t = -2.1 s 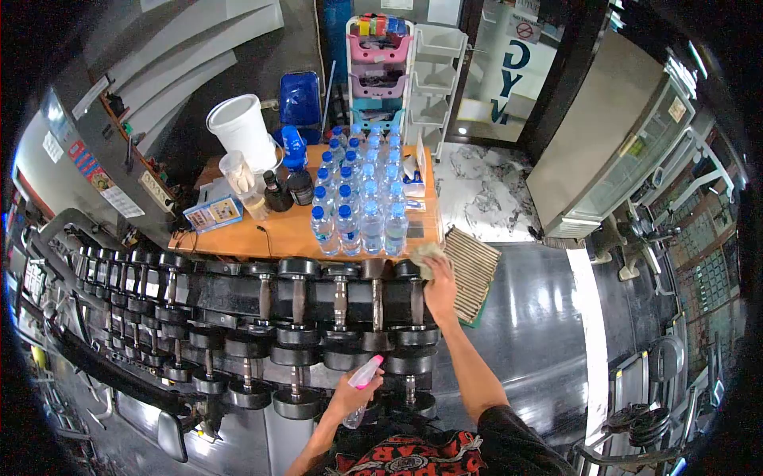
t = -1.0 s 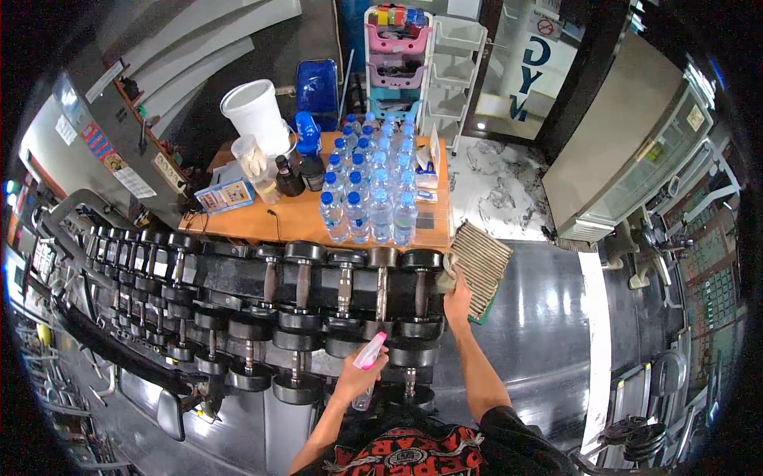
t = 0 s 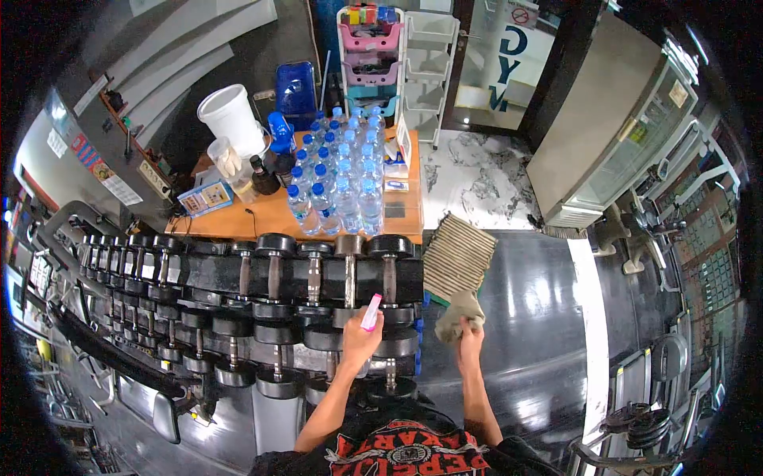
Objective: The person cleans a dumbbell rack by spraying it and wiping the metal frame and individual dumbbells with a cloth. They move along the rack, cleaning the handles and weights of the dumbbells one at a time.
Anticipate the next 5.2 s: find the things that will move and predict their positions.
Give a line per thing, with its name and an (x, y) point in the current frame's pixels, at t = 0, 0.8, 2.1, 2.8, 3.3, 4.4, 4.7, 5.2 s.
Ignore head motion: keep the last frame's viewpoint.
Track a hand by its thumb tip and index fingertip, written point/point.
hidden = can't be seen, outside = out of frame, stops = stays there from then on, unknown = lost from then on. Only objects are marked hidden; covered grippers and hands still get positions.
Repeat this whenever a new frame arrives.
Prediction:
beige cleaning cloth: (459, 315) (405, 284) (383, 286) (413, 282) (370, 283) (380, 312) (398, 321) (388, 311)
clear spray bottle with pink nozzle: (368, 327) (355, 363) (355, 360) (349, 365) (352, 362) (348, 369) (340, 374) (340, 381)
left hand: (380, 316)/(377, 313) (368, 357)/(365, 351) (368, 356)/(366, 352) (363, 359)/(359, 353) (367, 358)/(364, 353) (365, 363)/(363, 357) (357, 369)/(355, 363) (357, 379)/(355, 370)
right hand: (464, 317)/(464, 312) (411, 278)/(403, 267) (397, 295)/(389, 280) (425, 290)/(422, 277) (385, 294)/(376, 281) (369, 334)/(360, 325) (402, 341)/(389, 330) (383, 331)/(373, 322)

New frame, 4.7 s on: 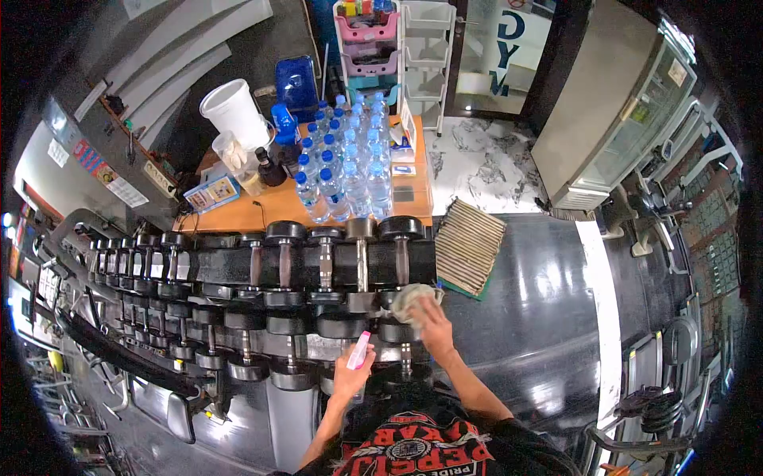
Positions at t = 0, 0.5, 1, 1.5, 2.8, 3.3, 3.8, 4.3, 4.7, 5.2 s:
beige cleaning cloth: (412, 302) (402, 293) (424, 300) (424, 318) (403, 322) (391, 318) (377, 308) (424, 309) (406, 324) (431, 298)
clear spray bottle with pink nozzle: (356, 359) (356, 366) (355, 372) (353, 379) (365, 381) (363, 378) (363, 370) (360, 369) (367, 364) (350, 368)
left hand: (373, 353)/(370, 347) (374, 363)/(371, 354) (373, 369)/(369, 361) (370, 375)/(367, 368) (381, 376)/(378, 368) (378, 371)/(375, 365) (378, 365)/(375, 360) (374, 364)/(372, 359) (381, 360)/(379, 355) (363, 361)/(360, 356)
right hand: (418, 323)/(404, 312) (398, 313)/(388, 304) (433, 319)/(429, 299) (427, 325)/(433, 314) (405, 321)/(402, 314) (399, 313)/(396, 306) (394, 321)/(381, 305) (440, 319)/(427, 309) (416, 323)/(412, 315) (428, 312)/(434, 294)

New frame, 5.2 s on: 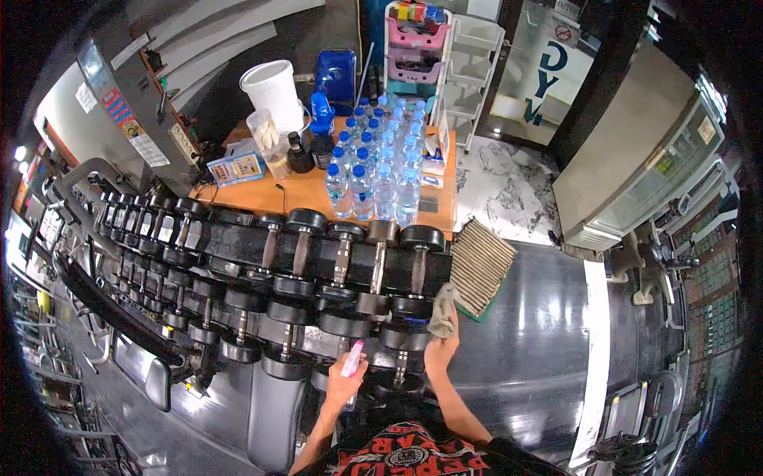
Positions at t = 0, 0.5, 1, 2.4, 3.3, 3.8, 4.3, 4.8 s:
beige cleaning cloth: (444, 311) (408, 301) (429, 319) (429, 329) (416, 316) (408, 382) (418, 402) (445, 399)
clear spray bottle with pink nozzle: (351, 367) (360, 364) (361, 364) (364, 365) (334, 373) (322, 386) (339, 383) (368, 376)
left hand: (365, 362)/(363, 356) (376, 361)/(374, 354) (378, 360)/(376, 354) (381, 363)/(378, 355) (351, 371)/(350, 363) (337, 387)/(338, 380) (358, 387)/(354, 379) (381, 373)/(379, 369)
right hand: (438, 324)/(447, 308) (408, 324)/(396, 316) (446, 337)/(431, 322) (430, 331)/(435, 318) (424, 341)/(414, 322) (418, 384)/(421, 377) (427, 404)/(431, 399) (452, 403)/(456, 396)

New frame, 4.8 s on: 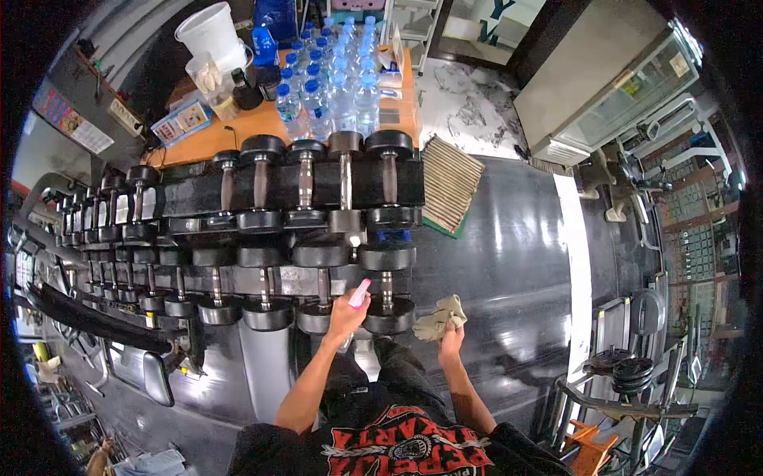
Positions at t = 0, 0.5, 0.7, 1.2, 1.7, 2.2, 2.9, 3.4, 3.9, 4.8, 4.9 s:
beige cleaning cloth: (440, 318) (444, 313) (446, 309) (442, 264) (366, 249) (418, 257) (393, 250) (362, 251) (420, 252) (392, 253) (386, 253)
clear spray bottle with pink nozzle: (355, 303) (373, 294) (377, 294) (377, 295) (357, 316) (352, 322) stops
left hand: (369, 297)/(366, 294) (382, 289)/(376, 291) (386, 289)/(381, 290) (385, 290)/(381, 291) (367, 312)/(364, 310) (363, 317)/(360, 314) (362, 322)/(360, 318) (368, 321)/(366, 317) (367, 316)/(365, 312) (365, 321)/(363, 317) (365, 324)/(363, 319)
right hand: (448, 320)/(451, 313) (453, 312)/(454, 306) (455, 307)/(456, 302) (440, 268)/(444, 260) (355, 273)/(352, 267) (419, 268)/(417, 254) (390, 264)/(380, 253) (366, 267)/(359, 265) (414, 244)/(410, 237) (407, 243)/(402, 236) (406, 233)/(401, 227)

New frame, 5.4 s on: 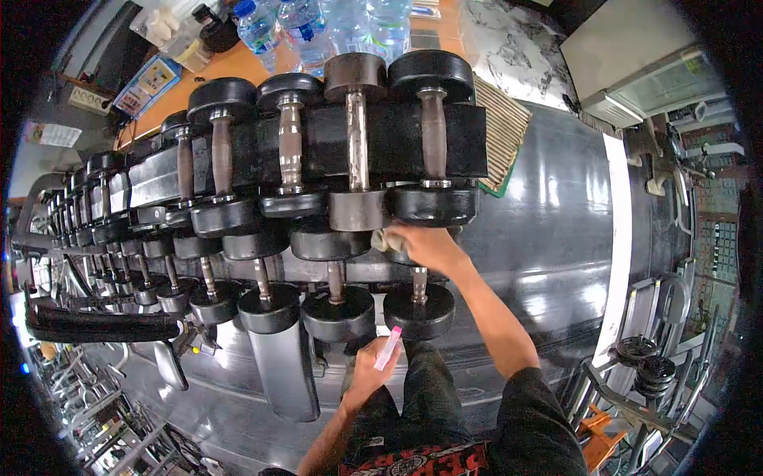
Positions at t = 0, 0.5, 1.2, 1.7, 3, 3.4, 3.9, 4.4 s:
beige cleaning cloth: (391, 243) (452, 261) (378, 287) (373, 256) (479, 267) (457, 238) (462, 226) (458, 214)
clear spray bottle with pink nozzle: (386, 351) (386, 355) (365, 365) (347, 383) (376, 369) (383, 365) stops
left hand: (398, 348)/(395, 343) (399, 352)/(396, 346) (381, 361)/(379, 354) (362, 380)/(361, 374) (395, 364)/(393, 358) (401, 359)/(399, 352) stops
right hand: (412, 244)/(393, 234) (456, 262)/(456, 252) (387, 290)/(389, 280) (404, 249)/(402, 242) (466, 284)/(478, 265) (462, 260)/(466, 236) (470, 241)/(467, 224) (459, 217)/(451, 206)

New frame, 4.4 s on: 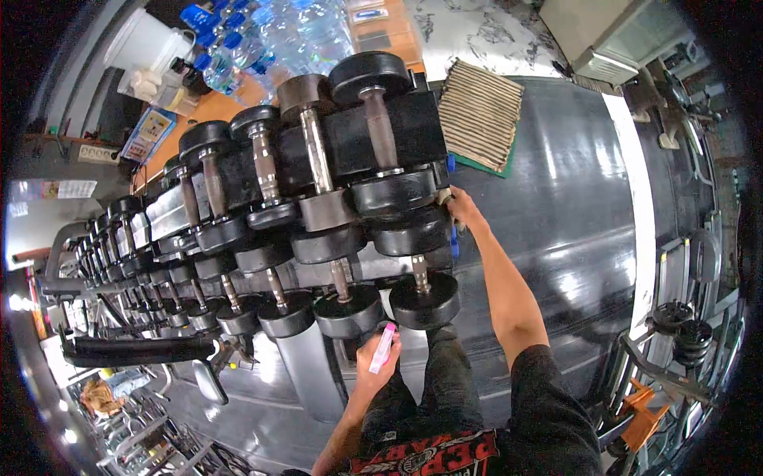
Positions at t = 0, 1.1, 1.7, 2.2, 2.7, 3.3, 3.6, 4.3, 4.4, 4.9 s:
beige cleaning cloth: (447, 200) (484, 348) (481, 331) (415, 269) (403, 271) (432, 294) (437, 276) (408, 293) (420, 289) (419, 292)
clear spray bottle with pink nozzle: (381, 351) (385, 340) (392, 332) (393, 339) (381, 371) (376, 377) (380, 370) (380, 370) (378, 372) (371, 374)
left hand: (397, 343)/(394, 336) (394, 342)/(392, 336) (400, 333)/(397, 329) (402, 338)/(400, 333) (393, 369)/(390, 363) (390, 373)/(388, 367) (392, 368)/(390, 362) (392, 368)/(390, 363) (390, 370)/(388, 365) (382, 373)/(381, 368)
right hand: (449, 203)/(440, 193) (495, 351)/(497, 341) (489, 337)/(492, 325) (424, 282)/(413, 269) (417, 282)/(412, 268) (446, 290)/(434, 285) (443, 279)/(438, 272) (417, 293)/(409, 285) (435, 284)/(428, 274) (438, 297)/(423, 286)

